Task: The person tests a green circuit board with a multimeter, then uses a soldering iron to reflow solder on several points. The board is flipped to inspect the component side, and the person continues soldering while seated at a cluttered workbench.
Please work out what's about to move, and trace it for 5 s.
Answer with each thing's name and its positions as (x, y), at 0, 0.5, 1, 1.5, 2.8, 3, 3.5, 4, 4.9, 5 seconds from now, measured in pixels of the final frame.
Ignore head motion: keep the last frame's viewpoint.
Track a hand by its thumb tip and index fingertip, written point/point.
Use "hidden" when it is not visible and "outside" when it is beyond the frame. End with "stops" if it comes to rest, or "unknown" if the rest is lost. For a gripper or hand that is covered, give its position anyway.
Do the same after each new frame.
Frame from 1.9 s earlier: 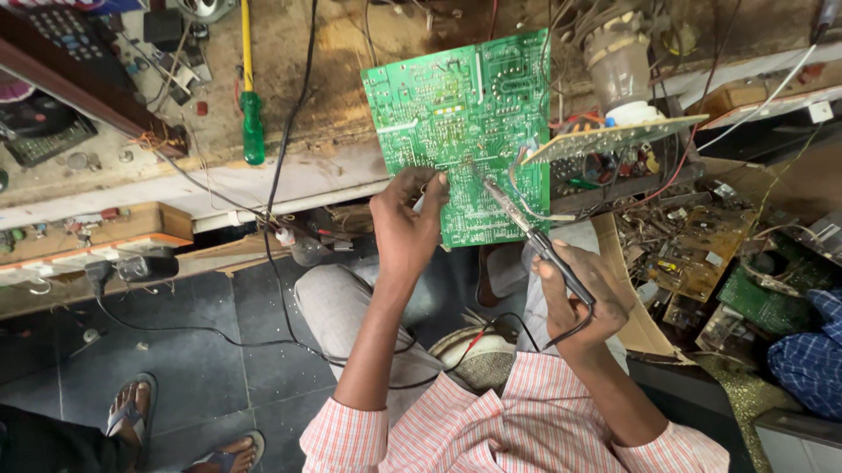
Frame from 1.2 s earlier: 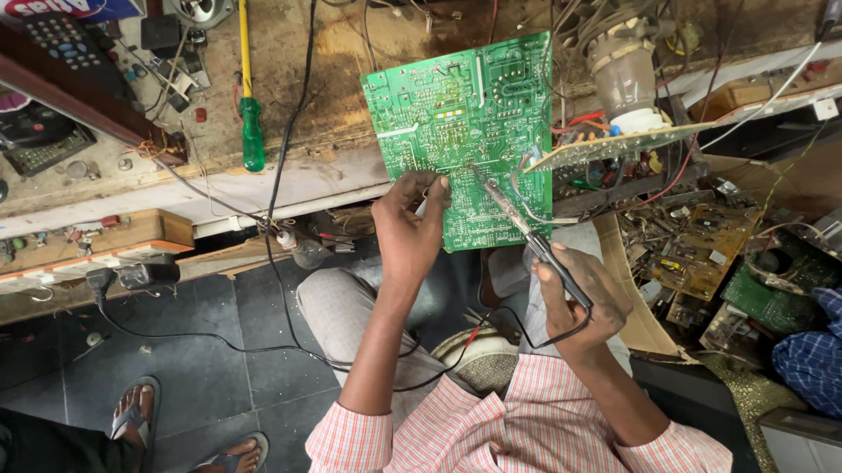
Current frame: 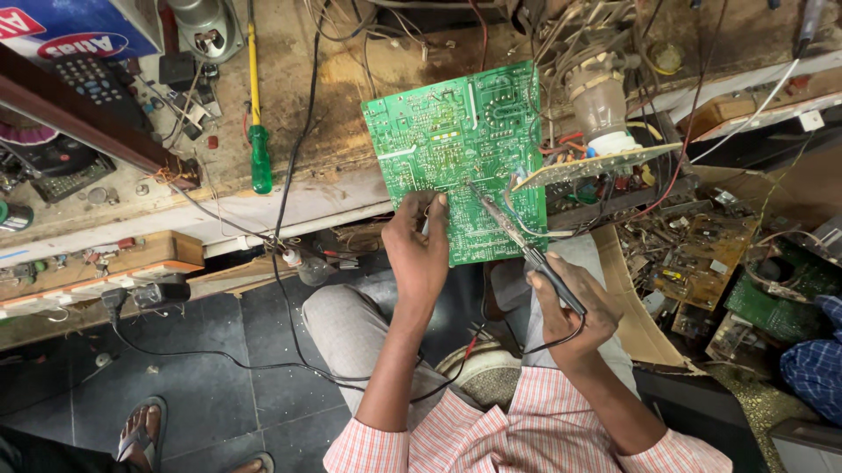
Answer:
soldering iron with black handle: (529, 251) (526, 251) (523, 254) (523, 253) (517, 256) stops
right hand: (538, 274)/(549, 258) (533, 275)/(549, 256) (530, 275)/(548, 260) (528, 277)/(554, 263) (522, 284)/(538, 266) stops

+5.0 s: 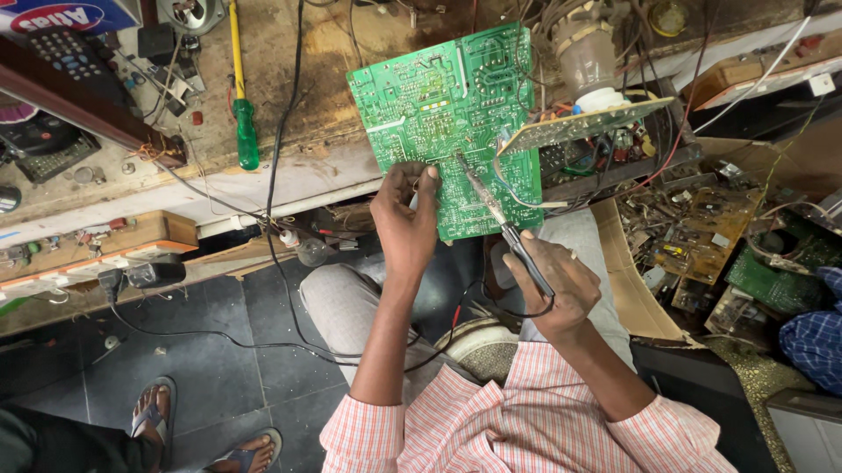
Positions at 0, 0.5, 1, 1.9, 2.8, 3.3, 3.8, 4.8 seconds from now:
soldering iron with black handle: (507, 227) (508, 228) (503, 229) (421, 180) (508, 214) (547, 229) (526, 217) (527, 213)
thin piece of solder wire: (422, 181) (421, 182) (423, 182) (290, 121) (391, 159) (440, 177) (434, 168) (438, 164)
left hand: (432, 171)/(430, 174) (432, 171)/(429, 171) (432, 170)/(429, 172) (300, 123)/(293, 125) (406, 170)/(396, 159) (449, 173)/(446, 165) (444, 165)/(441, 161) (446, 162)/(443, 160)
right hand: (511, 254)/(528, 235) (512, 256)/(530, 235) (507, 255)/(525, 236) (430, 213)/(444, 184) (376, 254)/(384, 232) (560, 259)/(574, 238) (537, 243)/(553, 227) (535, 235)/(549, 216)

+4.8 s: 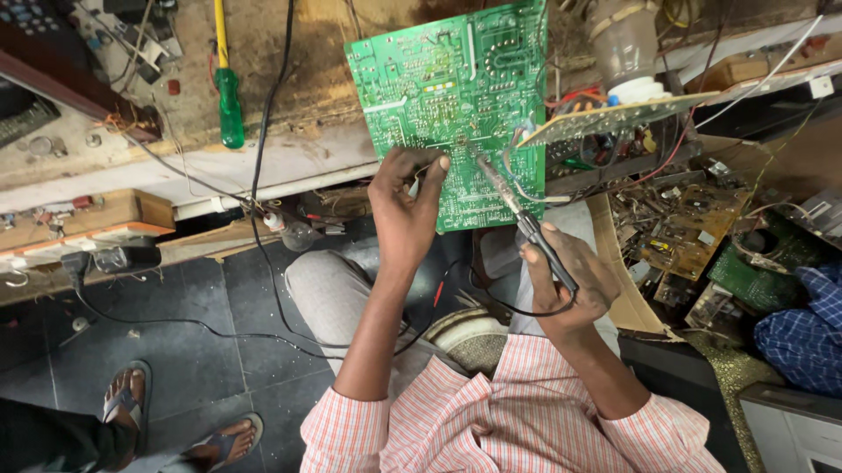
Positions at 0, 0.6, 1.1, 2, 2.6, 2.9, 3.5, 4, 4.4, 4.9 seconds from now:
thin piece of solder wire: (433, 164) (438, 165) (436, 164) (433, 163) (437, 158) (437, 160) (444, 159) stops
left hand: (442, 162)/(439, 160) (449, 164)/(444, 163) (445, 162)/(442, 165) (443, 159)/(441, 160) (446, 155)/(443, 154) (447, 156)/(445, 155) (449, 156)/(448, 153) (447, 153)/(447, 144) stops

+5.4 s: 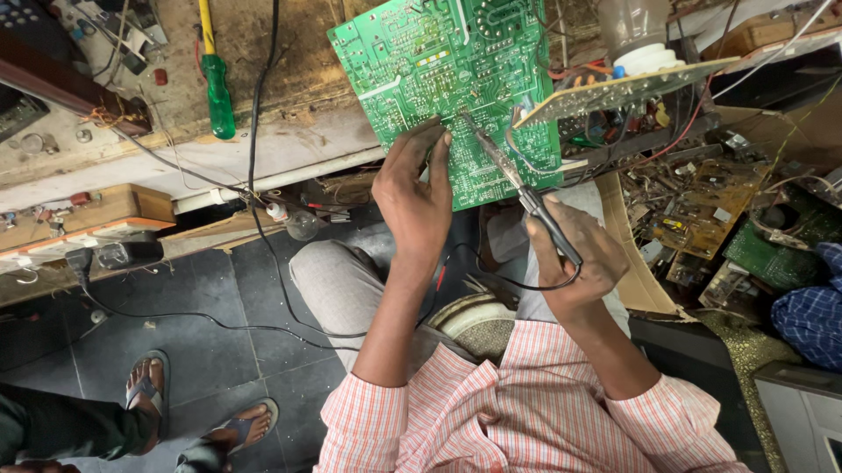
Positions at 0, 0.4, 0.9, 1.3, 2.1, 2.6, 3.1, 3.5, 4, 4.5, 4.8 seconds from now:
soldering iron with black handle: (526, 193) (532, 190) (526, 193) (523, 199) (523, 200) (520, 197) (518, 198) (516, 201) (514, 207) (456, 180) (413, 123)
thin piece of solder wire: (439, 137) (441, 135) (440, 137) (438, 139) (438, 140) (436, 140) (434, 138) (433, 139) (430, 145) (277, 101) (256, 90)
left hand: (441, 135)/(440, 130) (443, 136)/(442, 129) (442, 138)/(441, 132) (440, 140)/(439, 132) (441, 139)/(439, 132) (440, 139)/(437, 131) (436, 140)/(435, 130) (436, 140)/(435, 129) (434, 143)/(433, 133) (293, 96)/(287, 94) (266, 81)/(258, 75)
right hand: (535, 216)/(551, 200) (542, 211)/(559, 193) (534, 217)/(552, 202) (531, 224)/(549, 206) (526, 223)/(546, 210) (527, 220)/(544, 204) (524, 225)/(540, 206) (523, 225)/(553, 224) (522, 231)/(539, 214) (464, 219)/(485, 193) (407, 157)/(424, 126)

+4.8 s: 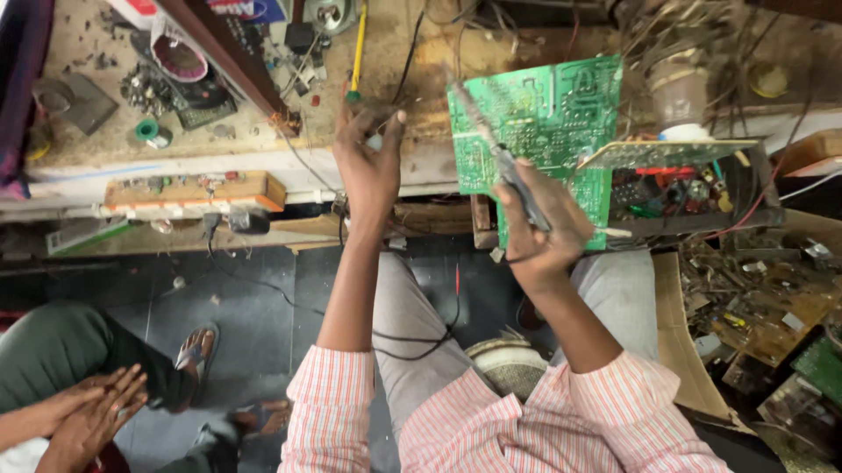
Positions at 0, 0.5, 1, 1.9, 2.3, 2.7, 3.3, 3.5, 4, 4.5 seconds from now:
soldering iron with black handle: (504, 159) (574, 249) (586, 252) (578, 241) (580, 237) (577, 235) (575, 237) (574, 234) (584, 237) (580, 240)
thin piece of solder wire: (392, 120) (470, 177) (510, 179) (515, 173) stops
left hand: (402, 115)/(396, 110) (476, 172)/(472, 169) (515, 179)/(515, 171) stops
right hand: (493, 183)/(512, 162) (584, 273)/(595, 256) (590, 276)/(609, 264) (582, 264)/(593, 247) (584, 258)/(599, 246) (580, 255)/(613, 258) (577, 256)/(608, 258) (570, 255)/(613, 270) (585, 258)/(614, 259) (584, 263)/(601, 246)

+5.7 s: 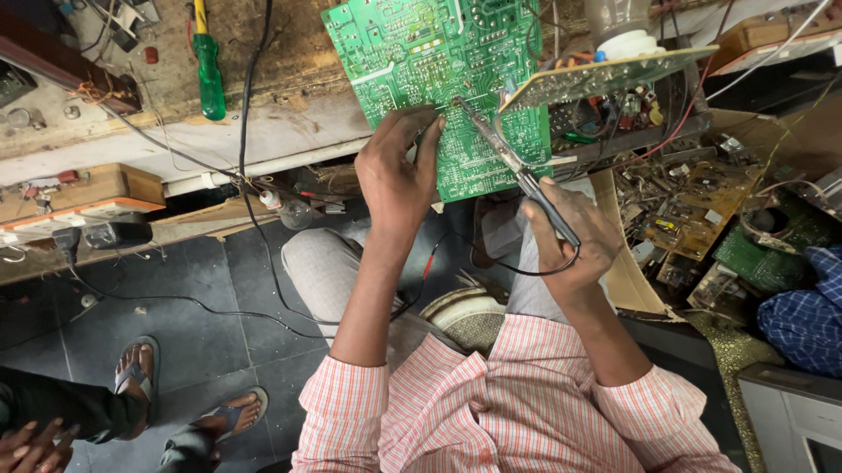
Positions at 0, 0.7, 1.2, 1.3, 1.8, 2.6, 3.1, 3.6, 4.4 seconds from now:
soldering iron with black handle: (525, 177) (542, 201) (644, 212) (645, 212) (633, 208) (632, 237) (654, 224) (838, 104) (796, 1)
thin piece of solder wire: (439, 113) (434, 134) (461, 248) (472, 253) (512, 247) (631, 276) (667, 258) (737, 130) outside
left hand: (438, 122)/(431, 116) (433, 145)/(427, 137) (458, 253)/(455, 249) (467, 258)/(465, 253) (511, 253)/(509, 249) (637, 284)/(608, 296) (672, 268)/(658, 247) (734, 128)/(731, 122) outside
right hand: (532, 202)/(547, 183) (569, 223)/(572, 201) (688, 215)/(661, 216) (678, 214)/(652, 213) (666, 204)/(639, 206) (646, 263)/(651, 240) (661, 257)/(673, 238) (791, 144)/(820, 124) (817, 31)/(811, 11)

